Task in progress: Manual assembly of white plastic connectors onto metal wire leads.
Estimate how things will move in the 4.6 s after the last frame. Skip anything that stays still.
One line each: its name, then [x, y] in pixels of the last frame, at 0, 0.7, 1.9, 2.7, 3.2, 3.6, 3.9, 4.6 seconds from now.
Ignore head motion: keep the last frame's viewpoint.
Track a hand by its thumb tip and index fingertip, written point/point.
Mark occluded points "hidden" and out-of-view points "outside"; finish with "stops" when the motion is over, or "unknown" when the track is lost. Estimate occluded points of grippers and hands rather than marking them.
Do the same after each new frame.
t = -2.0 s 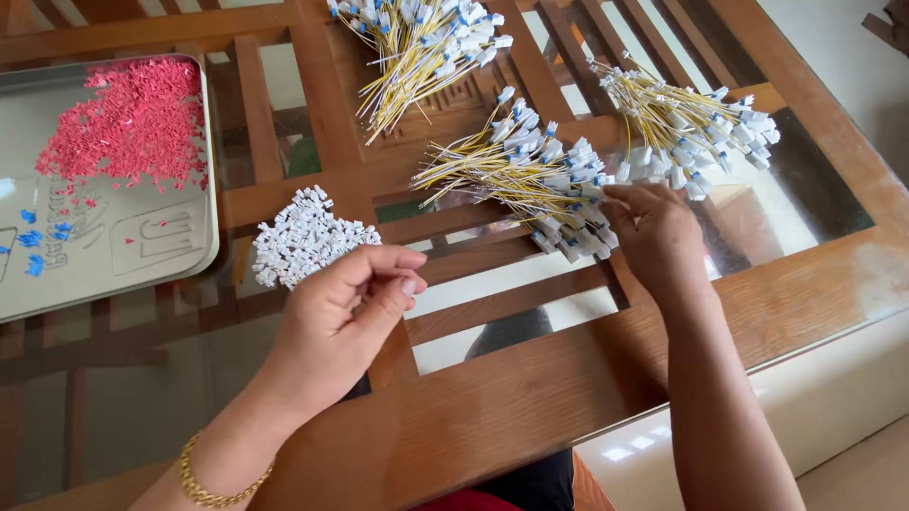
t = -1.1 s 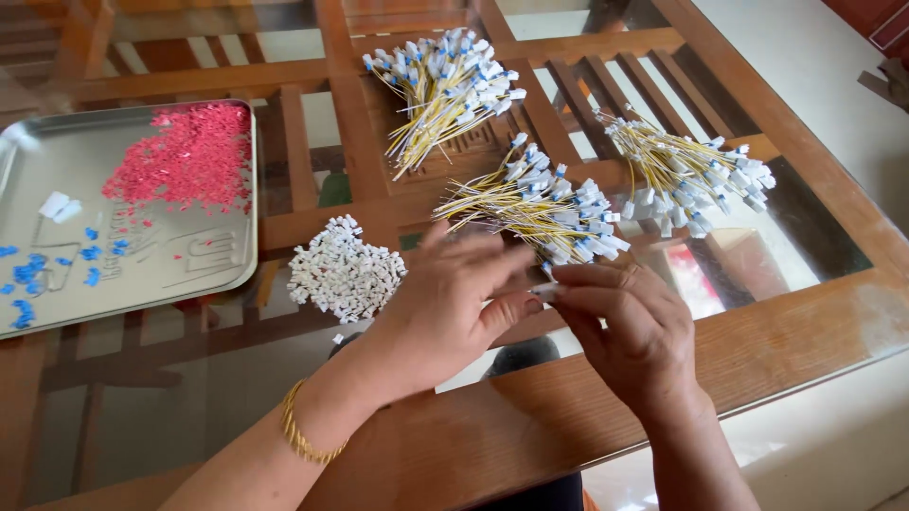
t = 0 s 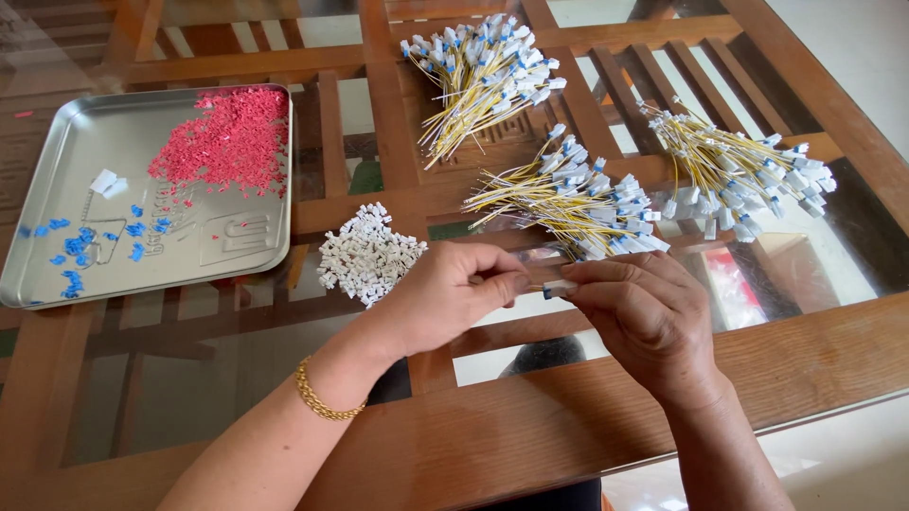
yellow and white wire lead with plug: [540, 288] [509, 265] [463, 264] [459, 261] [453, 270] [478, 258] [477, 257] [469, 274]
left hand: [525, 285]/[532, 287] [466, 281]/[467, 286] [450, 266]/[455, 260] [441, 258]/[452, 267] [439, 257]/[445, 277] [411, 263]/[413, 253] [432, 274]/[427, 270] [456, 282]/[457, 265]
right hand: [571, 285]/[570, 293] [531, 286]/[530, 265] [464, 269]/[469, 278] [468, 256]/[467, 277] [460, 277]/[464, 277] [486, 261]/[487, 268] [487, 263]/[485, 268] [473, 278]/[475, 288]

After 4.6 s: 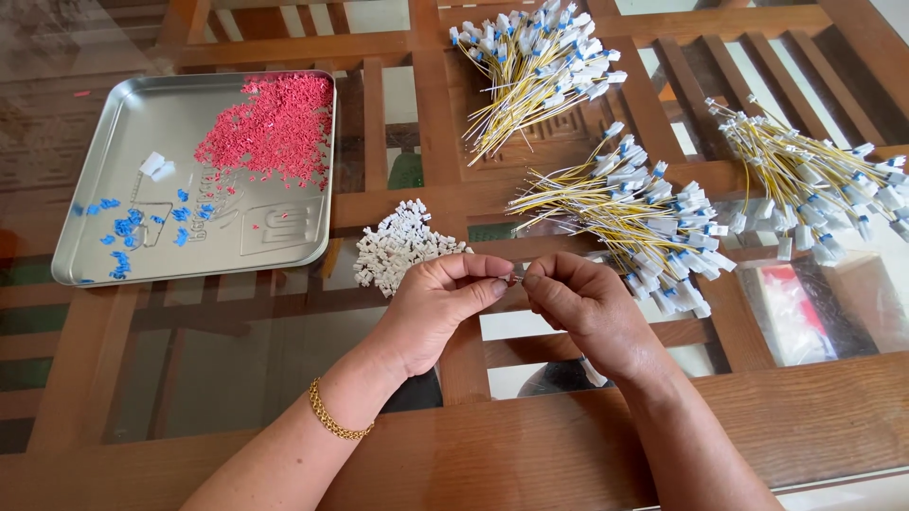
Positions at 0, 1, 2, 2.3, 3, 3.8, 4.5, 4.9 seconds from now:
yellow and white wire lead with plug: [520, 278] [514, 283] [511, 292] [597, 317] [529, 324] stops
yellow and white wire lead with plug: hidden hidden hidden hidden [673, 255] [564, 287] [509, 271] [499, 270]
small white plastic connector: [508, 278] [507, 285] [506, 293] [528, 311] [519, 317] [509, 325] stops
left hand: [507, 286]/[508, 267] [503, 288]/[508, 276] [504, 297]/[515, 288] [520, 312]/[529, 310] [590, 300]/[587, 225] [514, 299]/[520, 297] [491, 274]/[496, 266] [489, 269]/[493, 272]
right hand: [524, 283]/[525, 293] [521, 294]/[520, 300] [518, 297]/[519, 298] [664, 253]/[653, 228] [723, 262]/[745, 239] [583, 317]/[590, 267] [522, 284]/[522, 282] [507, 282]/[515, 285]

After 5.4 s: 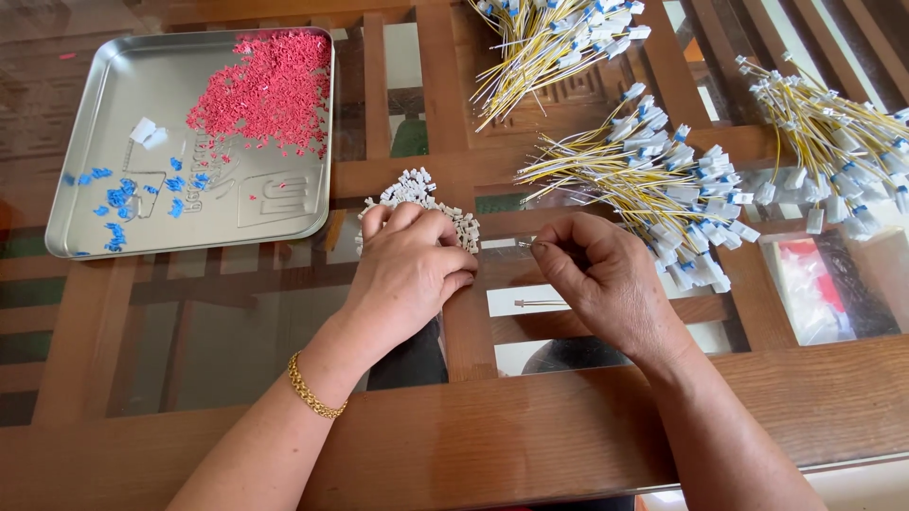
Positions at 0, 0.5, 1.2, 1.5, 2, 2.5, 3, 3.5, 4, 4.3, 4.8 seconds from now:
yellow and white wire lead with plug: [528, 243] [530, 245] [520, 257] [520, 258] [517, 259] [519, 261] [520, 262] [589, 302] [567, 316] stops
yellow and white wire lead with plug: hidden hidden hidden hidden hidden hidden hidden hidden hidden [716, 191] [692, 265]
small white plastic connector: hidden [466, 223] [508, 256] [511, 256] [510, 257] [515, 261] [523, 278] [531, 295] [546, 305] [546, 305] hidden
left hand: [471, 277]/[469, 272] [468, 232]/[470, 233] [500, 252]/[511, 243] [503, 253]/[513, 244] [507, 256]/[517, 250] [510, 261]/[520, 255] [513, 264]/[524, 256] [521, 294]/[528, 287] [523, 280]/[532, 260] [559, 276]/[569, 224] [674, 268]/[684, 267]
right hand: [539, 256]/[542, 253] [542, 256]/[539, 262] [532, 269]/[529, 272] [535, 268]/[530, 271] [532, 270]/[532, 270] [533, 269]/[534, 272] [533, 269]/[534, 266] [744, 223]/[732, 220] [741, 236]/[720, 205] [802, 206]/[822, 191] [746, 246]/[738, 268]

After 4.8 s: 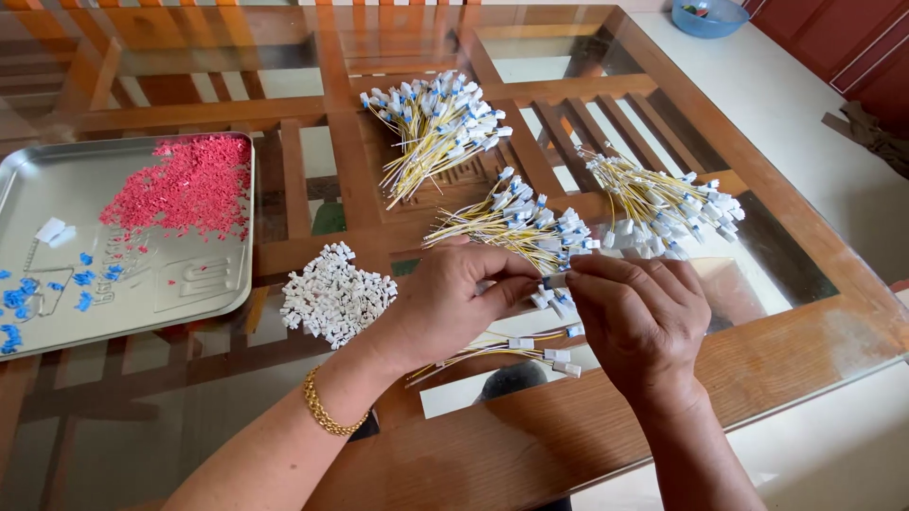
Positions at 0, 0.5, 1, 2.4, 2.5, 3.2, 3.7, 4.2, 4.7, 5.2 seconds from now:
yellow and white wire lead with plug: [543, 281] [479, 286] [423, 282] [437, 283] [435, 286] [431, 288] [435, 290] [435, 291] [434, 292] [436, 299]
left hand: [532, 285]/[539, 283] [445, 293]/[453, 288] [420, 291]/[425, 281] [394, 306]/[392, 299] [399, 292]/[397, 285] [415, 289]/[421, 276] [420, 292]/[422, 278] [423, 293]/[423, 282] stops
right hand: [572, 263]/[570, 278] [496, 292]/[488, 260] [439, 287]/[441, 291] [453, 292]/[448, 292] [454, 296]/[449, 297] [446, 299]/[444, 301] [449, 298]/[447, 305] [450, 302]/[449, 306] [446, 301]/[446, 298] [441, 305]/[444, 304]

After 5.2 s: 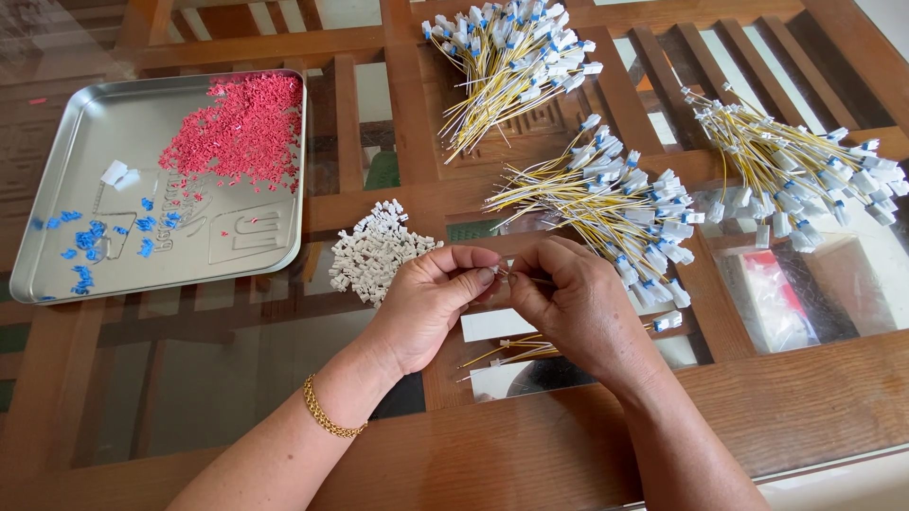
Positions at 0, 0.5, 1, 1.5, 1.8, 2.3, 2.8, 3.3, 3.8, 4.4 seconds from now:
yellow and white wire lead with plug: [508, 274] [509, 275] [508, 272] [499, 270] [504, 269] [509, 279] [561, 341] stops
yellow and white wire lead with plug: hidden hidden hidden hidden hidden hidden hidden [636, 268] [579, 286] [485, 264]
small white plastic connector: [496, 270] [496, 271] [501, 275] [491, 270] [492, 282] [494, 303] [497, 324] stops
left hand: [495, 271]/[498, 256] [496, 273]/[499, 259] [494, 274]/[499, 266] [491, 271]/[499, 260] [495, 278]/[508, 266] [506, 281]/[516, 273] [505, 308]/[518, 307] [612, 287]/[633, 240] [495, 287]/[493, 292] [473, 275]/[481, 267]
right hand: [513, 280]/[516, 279] [513, 281]/[519, 282] [514, 283]/[514, 286] [514, 279]/[511, 283] [516, 281]/[516, 278] [526, 288]/[525, 288] [648, 275]/[648, 261] [661, 294]/[663, 275] [674, 298]/[659, 288] [500, 273]/[497, 268]

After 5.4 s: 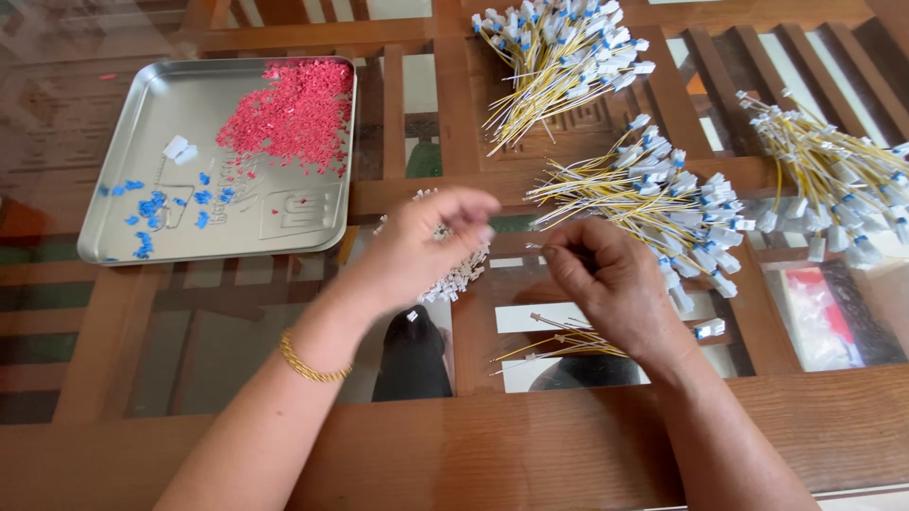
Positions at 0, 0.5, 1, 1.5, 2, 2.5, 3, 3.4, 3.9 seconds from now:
yellow and white wire lead with plug: [537, 247] [544, 247] [541, 257] [543, 257] [544, 260] [542, 262] [541, 262] [537, 268] [607, 304]
small white plastic connector: hidden hidden hidden [533, 258] [530, 260] [529, 262] [528, 264] [531, 268] [543, 287]
left hand: [485, 235]/[501, 213] [483, 275]/[476, 265] [505, 245]/[517, 225] [525, 257]/[529, 249] [521, 260]/[530, 250] [524, 262]/[531, 252] [521, 263]/[530, 253] [530, 268]/[535, 259] [535, 290]/[550, 287]
right hand: [553, 264]/[550, 256] [558, 258]/[558, 260] [556, 271]/[550, 271] [554, 273]/[548, 273] [558, 274]/[553, 270] [556, 276]/[554, 274] [551, 276]/[554, 274] [544, 282]/[544, 280] [679, 264]/[679, 246]

